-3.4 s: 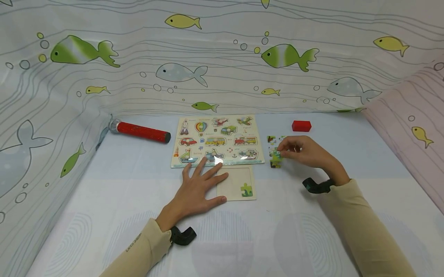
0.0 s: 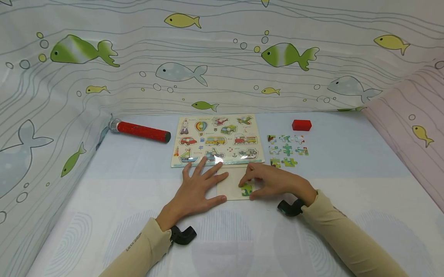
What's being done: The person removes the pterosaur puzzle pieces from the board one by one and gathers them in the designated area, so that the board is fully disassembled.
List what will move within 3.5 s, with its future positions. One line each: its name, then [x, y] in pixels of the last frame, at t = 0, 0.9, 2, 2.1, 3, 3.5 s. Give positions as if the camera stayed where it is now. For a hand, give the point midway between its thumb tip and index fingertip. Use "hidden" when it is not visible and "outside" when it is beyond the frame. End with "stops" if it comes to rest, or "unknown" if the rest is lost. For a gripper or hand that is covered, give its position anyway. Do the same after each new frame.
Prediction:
green jigsaw corner piece: [247, 189] [247, 189] [248, 182] [250, 180] [291, 164] [304, 165]
right hand: [241, 195] [241, 196] [243, 186] [244, 183] [287, 168] [300, 169]

